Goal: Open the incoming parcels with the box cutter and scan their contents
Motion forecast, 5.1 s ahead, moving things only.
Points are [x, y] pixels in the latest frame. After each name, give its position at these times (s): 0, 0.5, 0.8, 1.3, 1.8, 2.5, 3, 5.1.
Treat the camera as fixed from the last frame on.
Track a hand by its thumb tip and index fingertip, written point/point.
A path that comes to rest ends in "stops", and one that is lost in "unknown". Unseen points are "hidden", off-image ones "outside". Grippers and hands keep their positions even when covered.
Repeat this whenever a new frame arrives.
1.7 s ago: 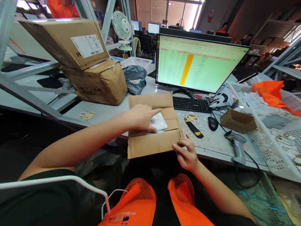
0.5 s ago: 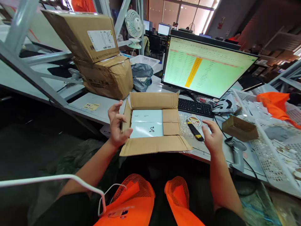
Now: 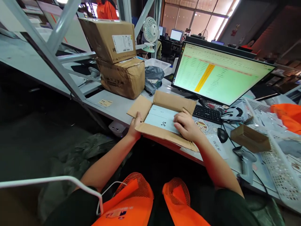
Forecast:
brown beauty-logo cardboard box: [164, 122] [137, 106] [145, 107] [141, 102] [139, 103] [135, 98] [121, 103] [121, 103]
small bottle with clear bubble wrap: hidden [161, 118] [161, 117] [169, 112] [174, 117] [158, 114] [187, 129] [164, 120]
right hand: [177, 122]/[177, 127] [167, 132]/[168, 125] [156, 125]/[160, 115] [179, 109]/[175, 107] [174, 111]/[174, 106] [158, 117]/[160, 115] [192, 120]/[190, 126] [177, 141]/[179, 140]

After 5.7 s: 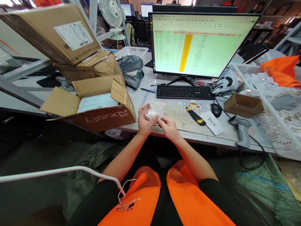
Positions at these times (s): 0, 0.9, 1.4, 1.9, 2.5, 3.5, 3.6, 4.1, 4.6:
white printed sachet: [213, 123] [213, 123] [213, 123] [213, 123] [212, 122] [198, 106] [198, 108] [199, 117] [199, 118]
small bottle with clear bubble wrap: [155, 112] [196, 145] [276, 131] outside hidden hidden hidden hidden hidden
gray barcode scanner: [242, 130] [242, 130] [242, 130] [242, 130] [242, 126] [252, 138] [242, 133] [227, 131] [229, 133]
left hand: [157, 115]/[149, 104] [191, 137]/[193, 138] [156, 124]/[159, 116] [156, 122]/[154, 121] [204, 125]/[204, 124] [199, 103]/[196, 100] [201, 105]/[196, 101] [205, 116]/[201, 104] [204, 117]/[201, 107]
right hand: [158, 119]/[161, 126] [191, 150]/[191, 143] [280, 135]/[279, 137] outside [236, 131]/[241, 129] [245, 135]/[243, 133] [232, 136]/[233, 137] [223, 136]/[223, 138] [226, 138]/[227, 137]

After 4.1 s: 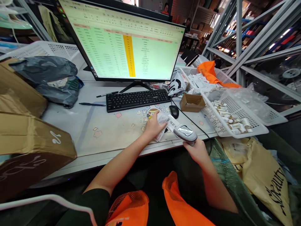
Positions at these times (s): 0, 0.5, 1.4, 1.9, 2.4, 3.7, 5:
white printed sachet: [161, 124] [162, 126] [192, 125] hidden hidden hidden hidden
white printed sachet: [173, 125] [173, 125] [193, 127] hidden hidden hidden hidden
gray barcode scanner: [186, 134] [188, 135] [199, 123] stops
left hand: [165, 123]/[159, 111] [165, 125]/[160, 114] [184, 126]/[187, 124] [137, 106]/[137, 103] [126, 109]/[121, 102] stops
right hand: [184, 142]/[185, 141] [186, 142]/[187, 139] [192, 131]/[193, 121] [200, 81]/[191, 86] [170, 111]/[172, 105] stops

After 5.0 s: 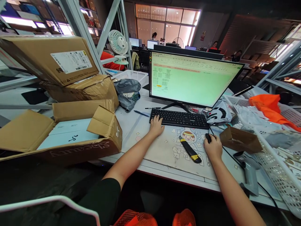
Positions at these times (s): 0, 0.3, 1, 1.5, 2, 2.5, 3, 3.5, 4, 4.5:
brown beauty-logo cardboard box: [73, 135] [73, 135] [73, 135] [73, 135] [73, 135] [73, 135] [73, 135] [73, 135] [73, 135] [90, 142]
light blue product box: [70, 134] [70, 134] [70, 134] [70, 134] [70, 134] [70, 134] [70, 134] [70, 134] [71, 139] [75, 136]
black computer mouse: [209, 139] [209, 139] [208, 140] [210, 140] [209, 141] [210, 140] [211, 141] [210, 141] [207, 146] [202, 155]
left hand: [163, 126]/[162, 118] [165, 125]/[163, 117] [166, 126]/[163, 118] [167, 126]/[166, 118] [166, 125]/[165, 118] [166, 125]/[165, 118] [167, 127]/[167, 121] [105, 108]/[105, 106] [84, 150]/[92, 130] [107, 148]/[116, 140]

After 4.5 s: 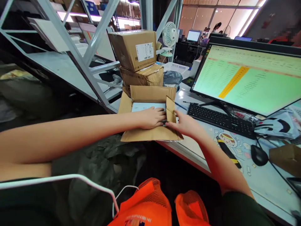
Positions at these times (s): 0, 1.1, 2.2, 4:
brown beauty-logo cardboard box: [150, 117] [213, 133] [200, 132] [180, 124]
light blue product box: [147, 109] hidden [185, 125] hidden
left hand: [162, 124]/[167, 121] [213, 134]/[214, 130] [177, 132]/[180, 130] unknown
right hand: [166, 124]/[170, 116] [215, 128]/[224, 140] [212, 127]/[217, 138] [228, 139]/[228, 123]

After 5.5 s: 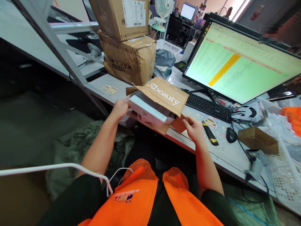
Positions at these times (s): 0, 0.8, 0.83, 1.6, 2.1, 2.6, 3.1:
brown beauty-logo cardboard box: [160, 104] [181, 114] [181, 114] [183, 112] [182, 106] [192, 109] [192, 109]
light blue product box: [173, 127] [173, 127] [173, 127] [181, 132] [190, 142] [194, 151] [185, 151]
right hand: [184, 120]/[182, 117] [200, 133]/[204, 127] [196, 135]/[198, 130] [191, 135]/[193, 133] [205, 146]/[209, 143] [211, 154]/[213, 148] [243, 159]/[236, 152]

